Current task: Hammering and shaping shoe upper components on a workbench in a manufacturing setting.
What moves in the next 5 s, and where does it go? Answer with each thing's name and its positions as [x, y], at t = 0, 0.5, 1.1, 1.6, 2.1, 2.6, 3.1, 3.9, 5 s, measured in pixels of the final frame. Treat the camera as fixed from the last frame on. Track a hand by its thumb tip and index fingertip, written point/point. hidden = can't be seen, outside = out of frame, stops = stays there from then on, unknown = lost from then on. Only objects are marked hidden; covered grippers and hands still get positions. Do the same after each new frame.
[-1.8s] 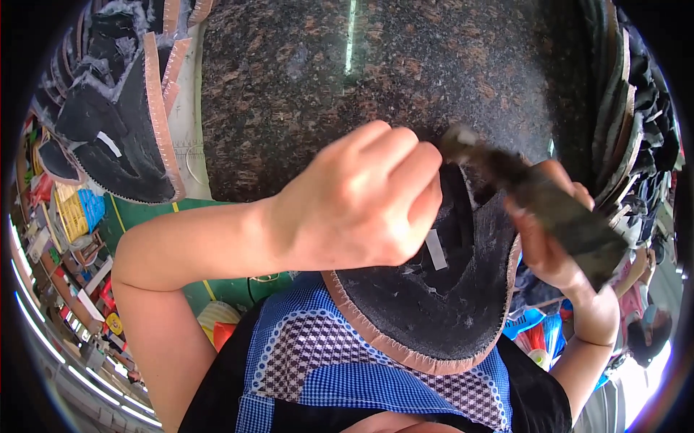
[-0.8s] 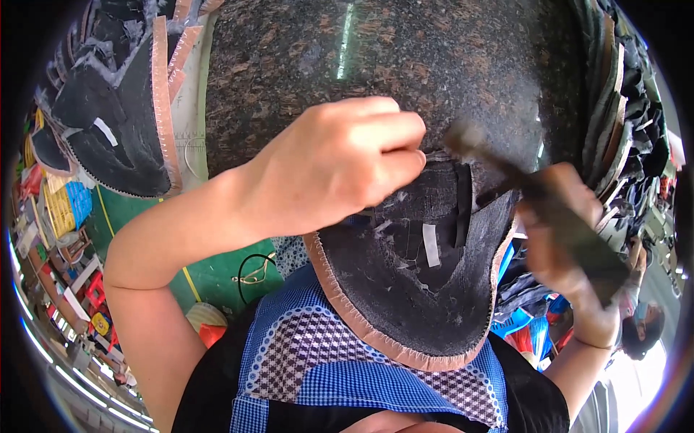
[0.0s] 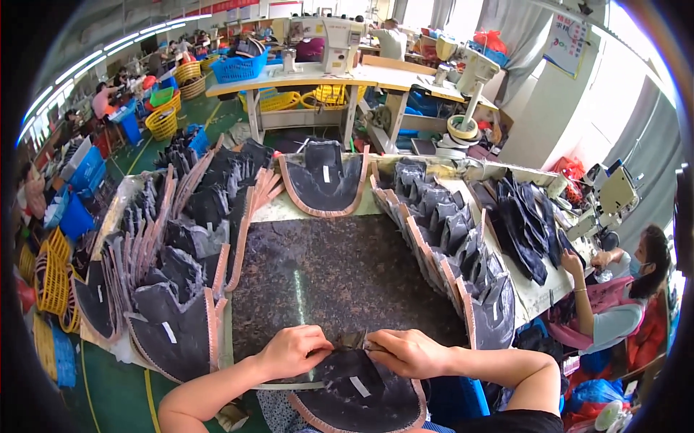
metal cobbler's hammer: [356, 342] [365, 352] [388, 353] [382, 342] [386, 338] [385, 354] [371, 362] [439, 286] [407, 277]
black shoe upper with tan trim: [358, 392] [358, 403] [352, 397] [352, 398] [350, 398] [349, 400] [352, 401] [333, 306] [303, 194]
black shoe upper with tan trim: [173, 330] [173, 330] [173, 330] [173, 330] [173, 330] [173, 330] [173, 330] [173, 330] [183, 345]
left hand: [327, 353]/[328, 348] [327, 364]/[328, 357] [324, 363]/[324, 355] [320, 374]/[320, 364] [321, 372]/[315, 361] [321, 373]/[315, 363] [323, 376]/[318, 368] [315, 270]/[310, 240] [158, 312]/[153, 300]
right hand: [371, 360]/[368, 341] [375, 366]/[381, 353] [390, 348]/[388, 347] [382, 358]/[370, 358] [375, 359]/[382, 355] [384, 362]/[371, 357] [373, 363]/[364, 352] [432, 303]/[427, 314] [411, 303]/[408, 297]

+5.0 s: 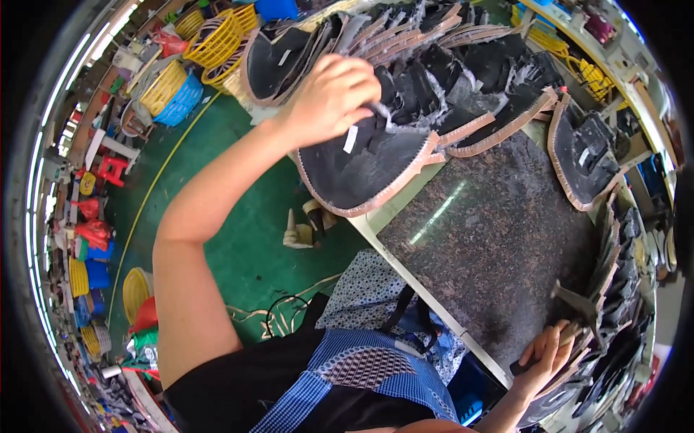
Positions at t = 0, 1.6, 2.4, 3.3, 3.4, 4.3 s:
metal cobbler's hammer: [577, 307] [520, 337] [526, 345] [540, 322] [512, 334] [516, 334]
black shoe upper with tan trim: [358, 158] [424, 356] [426, 358] [429, 361] [430, 362] [425, 356]
left hand: [367, 110]/[373, 94] [481, 286]/[491, 284] [468, 293]/[478, 288] [463, 297]/[474, 289] [461, 297]/[472, 291] [455, 288]/[470, 285]
right hand: [558, 330]/[558, 321] [500, 347]/[506, 334] [497, 344]/[507, 333] [510, 332]/[515, 325] [508, 331]/[516, 325] [514, 335]/[516, 324]

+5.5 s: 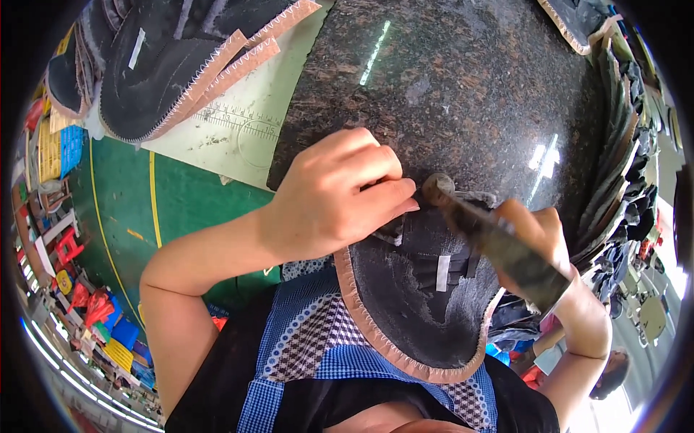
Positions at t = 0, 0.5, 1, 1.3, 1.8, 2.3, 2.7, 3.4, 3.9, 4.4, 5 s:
metal cobbler's hammer: [499, 240] [503, 227] [497, 236] [512, 208] [495, 229] [589, 213] [573, 196] [597, 180] hidden hidden [602, 233]
black shoe upper with tan trim: [423, 288] [423, 287] [424, 291] [428, 288] [426, 287] [552, 146] outside [589, 1] stops
black shoe upper with tan trim: [157, 65] [157, 65] [157, 65] [157, 65] [157, 65] [157, 65] [157, 65] [173, 71] [203, 129] [171, 317] [428, 291]
black shoe upper with tan trim: hidden hidden hidden hidden hidden hidden hidden hidden hidden outside [245, 7]
left hand: [398, 204]/[407, 185] [398, 205]/[409, 188] [402, 210]/[406, 194] [410, 210]/[413, 201] [407, 213]/[412, 189] [580, 76]/[598, 34] unknown
right hand: [486, 239]/[491, 235] [481, 236]/[486, 229] [484, 249]/[482, 235] [481, 238]/[480, 213] [486, 235]/[494, 225] [573, 219]/[556, 233] [561, 213]/[549, 223] [576, 208]/[568, 200] outside outside [569, 285]/[556, 240]

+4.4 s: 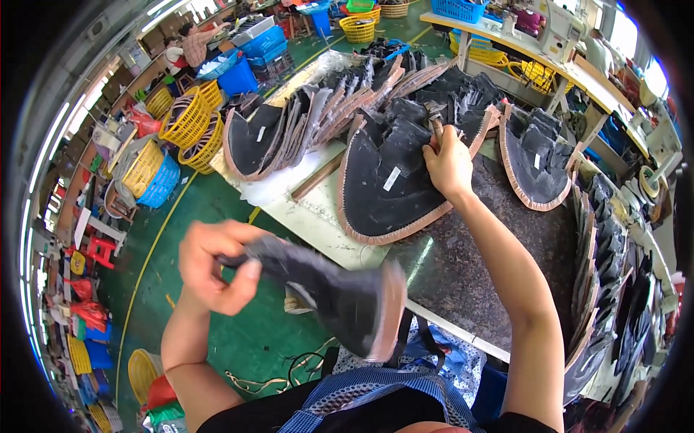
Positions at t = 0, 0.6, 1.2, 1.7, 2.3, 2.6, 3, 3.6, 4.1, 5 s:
metal cobbler's hammer: [436, 121] [561, 287] [537, 365] [510, 359] [534, 339] [508, 365] [523, 348] [530, 345] [512, 347] [550, 316]
black shoe upper with tan trim: [323, 292] [455, 349] [443, 376] [450, 370] stops
left hand: [259, 261]/[240, 254] [464, 283]/[481, 260] [485, 316]/[483, 310] [479, 312]/[485, 305] [469, 315]/[479, 307] [469, 313]/[478, 305] [467, 316]/[476, 309] [460, 320]/[473, 314] [460, 314]/[471, 305] [463, 320]/[472, 311]
right hand: [426, 148]/[439, 142] [550, 327]/[534, 308] [504, 378]/[516, 377] [499, 366]/[500, 360] [511, 352]/[514, 339] [501, 364]/[504, 358] [504, 357]/[508, 348] [502, 354]/[514, 345] [503, 350]/[511, 341] [523, 331]/[524, 326]

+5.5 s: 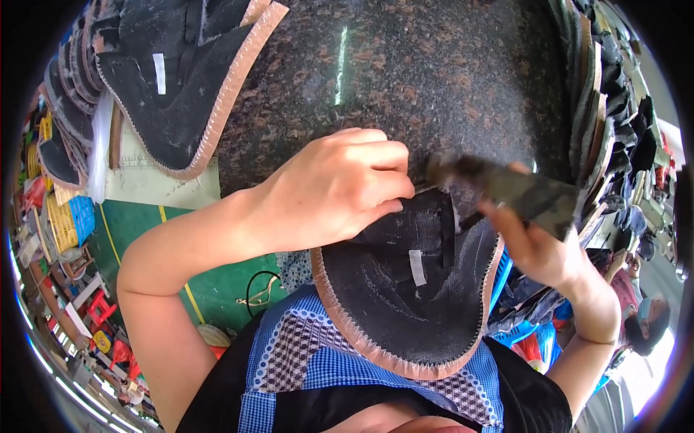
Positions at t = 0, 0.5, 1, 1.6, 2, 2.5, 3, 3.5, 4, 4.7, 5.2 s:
metal cobbler's hammer: [510, 191] [504, 213] [482, 235] [504, 197] [487, 201] [473, 222] [490, 185] [477, 205] [469, 212] [561, 151] [559, 168]
black shoe upper with tan trim: [407, 286] [404, 283] [401, 285] [404, 283] [408, 283] [411, 286] [413, 283] [414, 281] [416, 282] [420, 277] outside
left hand: [395, 206]/[399, 193] [397, 192]/[404, 178] [374, 199]/[383, 184] [374, 203]/[375, 183] [371, 203]/[373, 186] [370, 208]/[368, 189] [375, 210]/[377, 197] [373, 206]/[362, 184] [388, 218]/[388, 203] [397, 227]/[411, 185] unknown
right hand: [492, 218]/[491, 205] [489, 225]/[492, 210] [478, 232]/[483, 219] [466, 213]/[478, 209] [467, 226]/[470, 213] [461, 229]/[462, 218] [463, 211]/[460, 192] [460, 220]/[463, 207] [464, 222]/[466, 208] [546, 174]/[535, 193] [544, 183]/[533, 195]

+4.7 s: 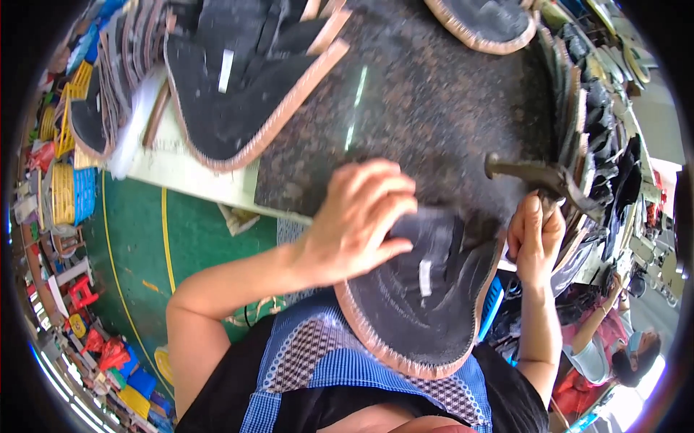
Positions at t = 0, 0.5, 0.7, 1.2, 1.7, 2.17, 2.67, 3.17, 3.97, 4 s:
metal cobbler's hammer: [542, 181] [543, 199] [532, 188] [539, 152] outside [422, 16] [535, 235] [529, 267] [523, 238] [520, 247]
black shoe upper with tan trim: [418, 290] [476, 16] [456, 7] [482, 4] [482, 4] [482, 4] [482, 4] [482, 4] hidden hidden
black shoe upper with tan trim: [233, 80] [233, 80] [233, 80] [233, 82] [229, 174] [316, 238] [408, 287] stops
left hand: [402, 242]/[418, 202] outside outside [220, 26]/[231, 1] [173, 168]/[154, 176] [243, 155]/[228, 47] [433, 186]/[432, 185] [439, 206]/[442, 196] [424, 203]/[436, 194] [423, 204]/[435, 195]
right hand: [529, 200]/[520, 218] [529, 212]/[520, 223] [522, 208]/[516, 219] [521, 176]/[517, 180] [269, 28]/[299, 19] [463, 39]/[388, 54] [480, 279]/[481, 240] [495, 286]/[505, 274] [485, 254]/[489, 241] [485, 256]/[487, 244]

